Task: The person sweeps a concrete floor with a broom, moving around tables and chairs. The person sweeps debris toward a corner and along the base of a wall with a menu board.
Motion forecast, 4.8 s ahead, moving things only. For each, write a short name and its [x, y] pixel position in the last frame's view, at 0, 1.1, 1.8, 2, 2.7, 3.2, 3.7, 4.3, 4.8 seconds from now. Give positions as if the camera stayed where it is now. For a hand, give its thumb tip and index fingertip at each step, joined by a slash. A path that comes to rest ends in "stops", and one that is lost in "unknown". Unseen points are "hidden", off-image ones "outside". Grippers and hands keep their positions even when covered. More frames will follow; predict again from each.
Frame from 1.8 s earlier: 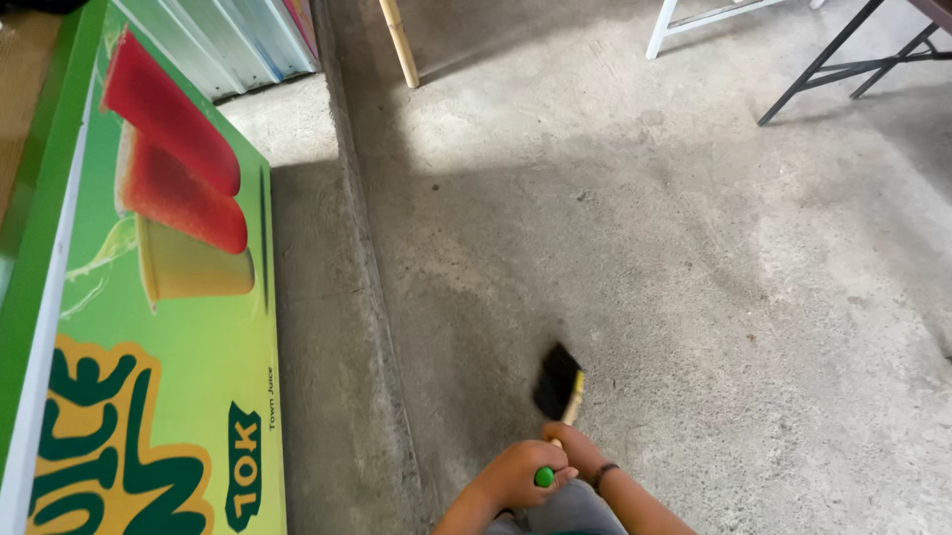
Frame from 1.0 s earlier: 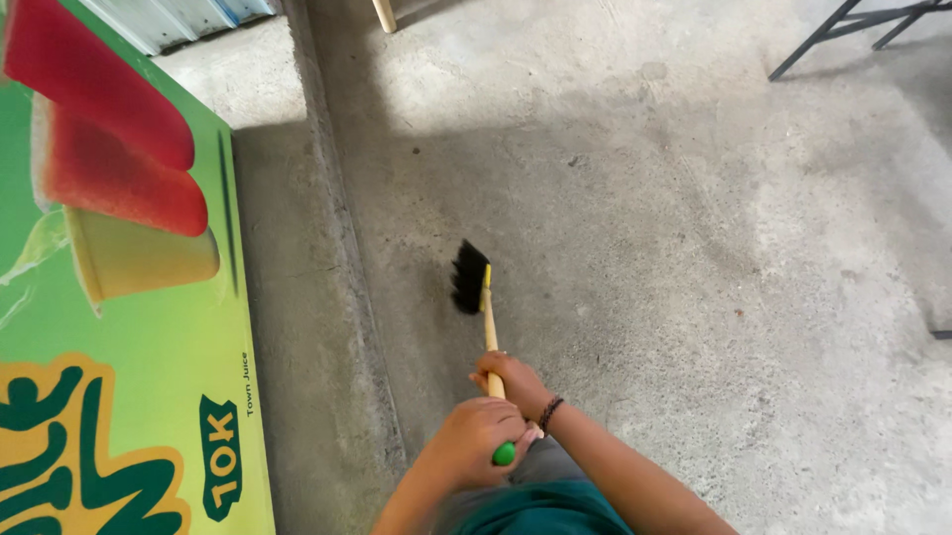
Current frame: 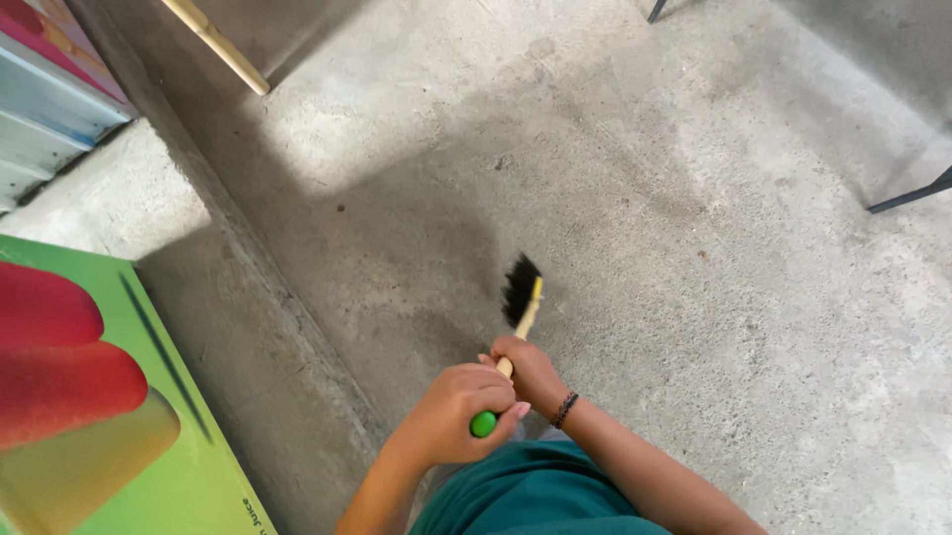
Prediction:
broom with black bristles and wooden handle: [522, 330] [582, 272] [636, 235] [674, 226] [656, 142] [707, 133] outside [702, 58] [702, 9]
left hand: [521, 411]/[501, 416] [522, 292]/[520, 290] [655, 252]/[630, 252] [675, 215]/[655, 222] [700, 175]/[679, 173] [662, 67]/[653, 79] [646, 16]/[626, 12] [669, 9]/[657, 18] outside
right hand: [483, 359]/[498, 364] [522, 290]/[536, 295] [595, 271]/[595, 268] [609, 263]/[615, 258] [607, 188]/[618, 200] [624, 168]/[627, 170] [579, 59]/[587, 60] [630, 90]/[639, 102] [636, 62]/[644, 79]

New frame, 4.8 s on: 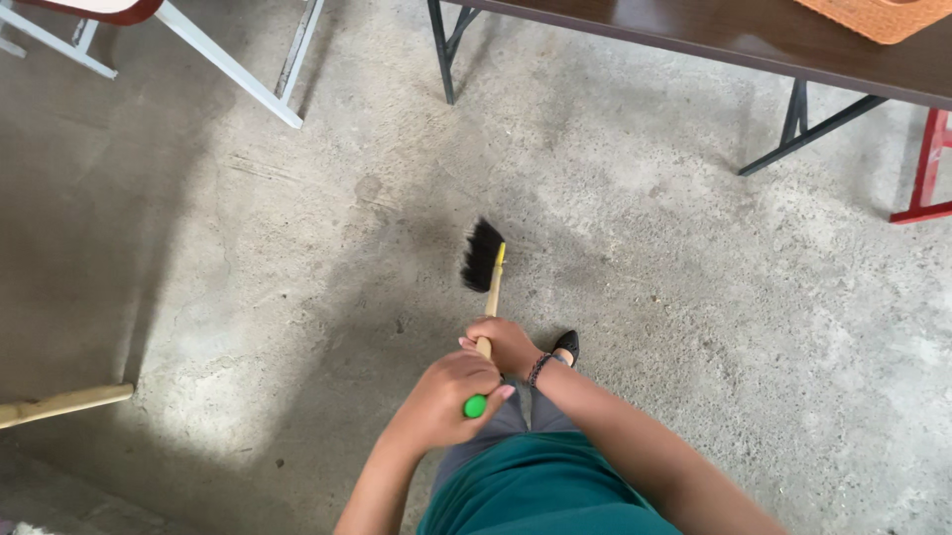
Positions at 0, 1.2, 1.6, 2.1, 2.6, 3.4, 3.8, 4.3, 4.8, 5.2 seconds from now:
broom with black bristles and wooden handle: [491, 308] [610, 259] [707, 285] [597, 150] [643, 206] [615, 59] [661, 73] [759, 116] [639, 78] [661, 159]
left hand: [507, 394]/[483, 399] [667, 337]/[647, 336] [671, 301]/[658, 305] [605, 170]/[583, 169] [633, 215]/[615, 211] [644, 62]/[616, 61] [705, 112]/[689, 112] [738, 91]/[723, 96] [659, 100]/[640, 95] [665, 182]/[645, 174]
right hand: [461, 344]/[480, 349] [571, 299]/[583, 305] [636, 310]/[643, 312] [538, 208]/[548, 209] [593, 248]/[595, 247] [555, 132]/[563, 129] [626, 126]/[626, 126] [681, 156]/[685, 154] [579, 129]/[586, 135] [608, 204]/[611, 201]

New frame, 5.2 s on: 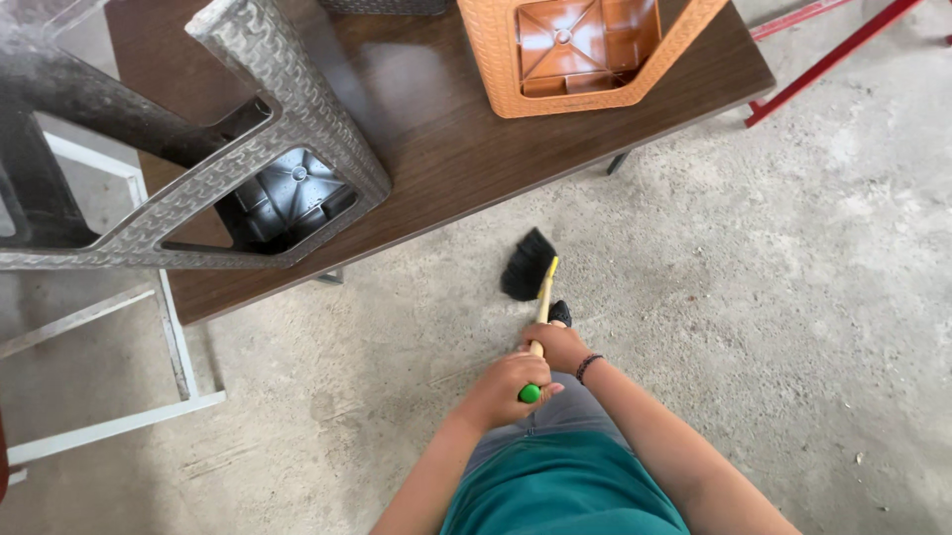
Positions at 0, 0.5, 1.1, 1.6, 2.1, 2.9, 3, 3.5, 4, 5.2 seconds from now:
broom with black bristles and wooden handle: [541, 317] [559, 314] [578, 257] [616, 239] [475, 305] [519, 232] [547, 227] [645, 271] [564, 276] [750, 251]
left hand: [560, 391]/[538, 389] [509, 377]/[501, 382] [634, 326]/[609, 326] [625, 292]/[597, 303] [565, 357]/[548, 372] [575, 299]/[565, 300] [592, 305]/[579, 304] [629, 316]/[606, 315] [592, 394]/[561, 388] [818, 345]/[794, 341]
right hand: [527, 355]/[528, 348] [505, 343]/[516, 342] [559, 298]/[560, 297] [563, 284]/[575, 285] [473, 351]/[476, 340] [511, 265]/[512, 253] [535, 260]/[539, 246] [600, 283]/[610, 287] [529, 308]/[537, 305] [671, 299]/[676, 297]

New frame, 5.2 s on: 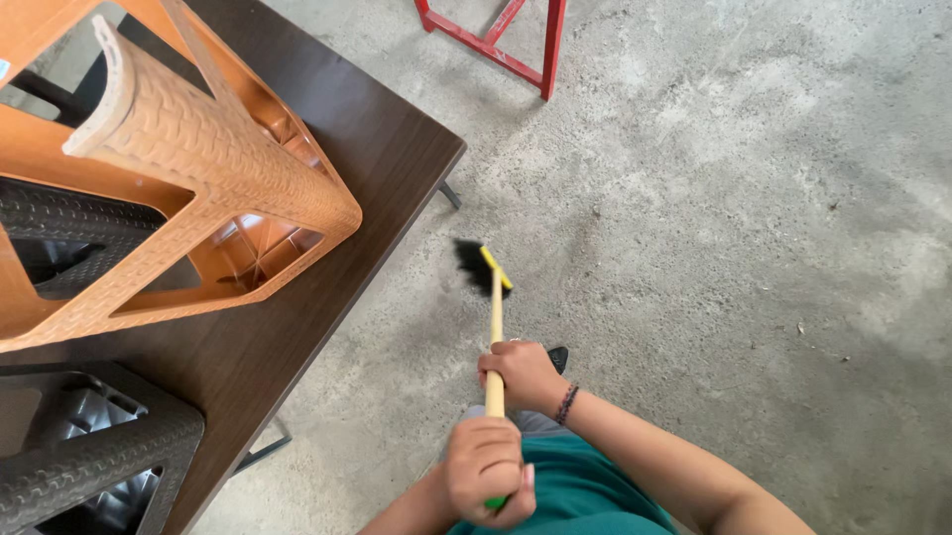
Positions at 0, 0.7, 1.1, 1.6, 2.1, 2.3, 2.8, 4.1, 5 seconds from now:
broom with black bristles and wooden handle: [497, 336] [596, 281] [636, 313] [560, 392] [594, 283] [621, 332] [655, 334] [791, 354] [819, 418]
left hand: [526, 462]/[499, 477] [572, 397]/[545, 395] [536, 381]/[509, 364] [498, 403]/[489, 345] [504, 413]/[482, 376] [515, 419]/[491, 377] [623, 392]/[603, 362] [758, 406]/[750, 382] [796, 387]/[807, 359]
right hand: [487, 382]/[491, 377] [566, 313]/[569, 312] [573, 320]/[581, 331] [511, 355]/[510, 364] [553, 279]/[551, 286] [576, 316]/[569, 327] [603, 317]/[599, 328] [722, 323]/[712, 337] [742, 368]/[731, 376]

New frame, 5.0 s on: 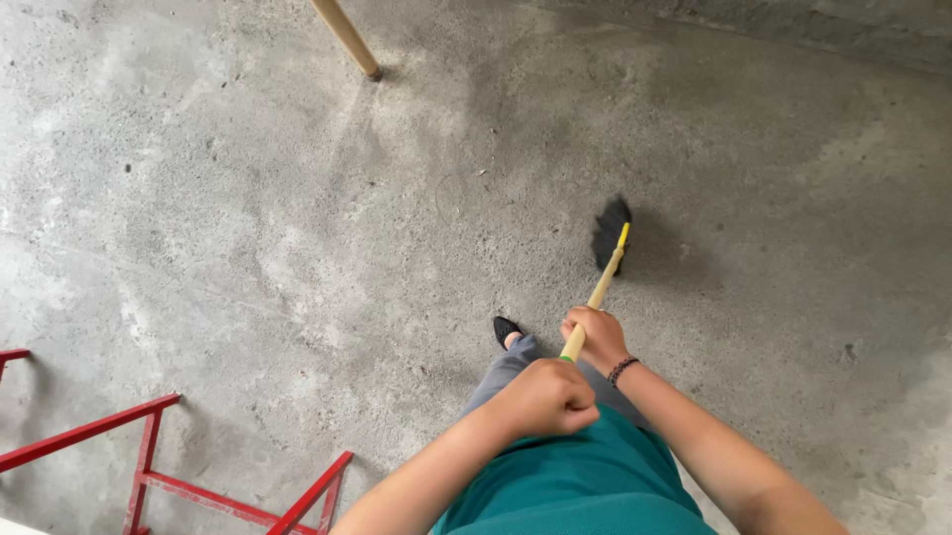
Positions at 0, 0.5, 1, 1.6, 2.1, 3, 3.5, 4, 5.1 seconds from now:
broom with black bristles and wooden handle: [595, 300] [478, 297] [600, 241] [514, 193] [564, 133] [529, 135] [540, 31] [410, 80] outside
left hand: [595, 411]/[566, 408] [582, 418]/[561, 421] [590, 347]/[552, 349] [612, 248]/[597, 259] [649, 195]/[609, 211] [618, 190]/[601, 203] [586, 105]/[563, 115] [476, 89]/[463, 105] outside
right hand: [565, 325]/[576, 332] [476, 328]/[489, 333] [565, 267]/[580, 280] [507, 238]/[523, 241] [538, 190]/[556, 201] [519, 191]/[533, 191] [526, 102]/[543, 108] [419, 137]/[432, 135] [421, 27]/[433, 26]

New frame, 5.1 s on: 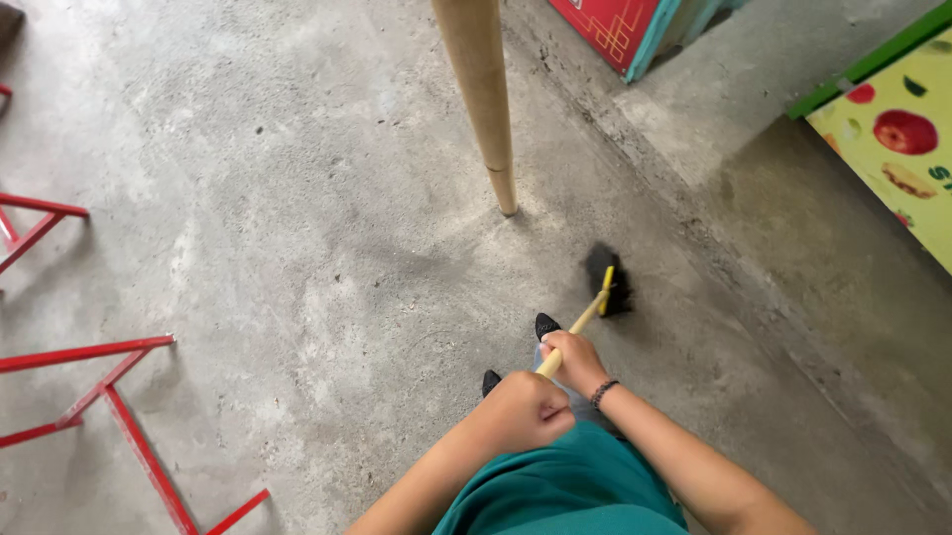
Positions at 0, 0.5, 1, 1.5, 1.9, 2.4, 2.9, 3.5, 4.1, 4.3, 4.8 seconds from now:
broom with black bristles and wooden handle: [576, 328] [478, 296] [527, 316] [439, 325] [429, 436] outside [447, 472] outside outside outside outside
left hand: [565, 417]/[542, 420] [578, 395]/[562, 403] [548, 383]/[524, 402] [558, 388]/[550, 401] outside outside outside outside outside outside outside
right hand: [542, 346]/[553, 354] [476, 329]/[488, 331] [505, 344]/[523, 349] [452, 352]/[465, 348] [467, 459]/[476, 445] outside [500, 466]/[494, 461] outside outside outside outside

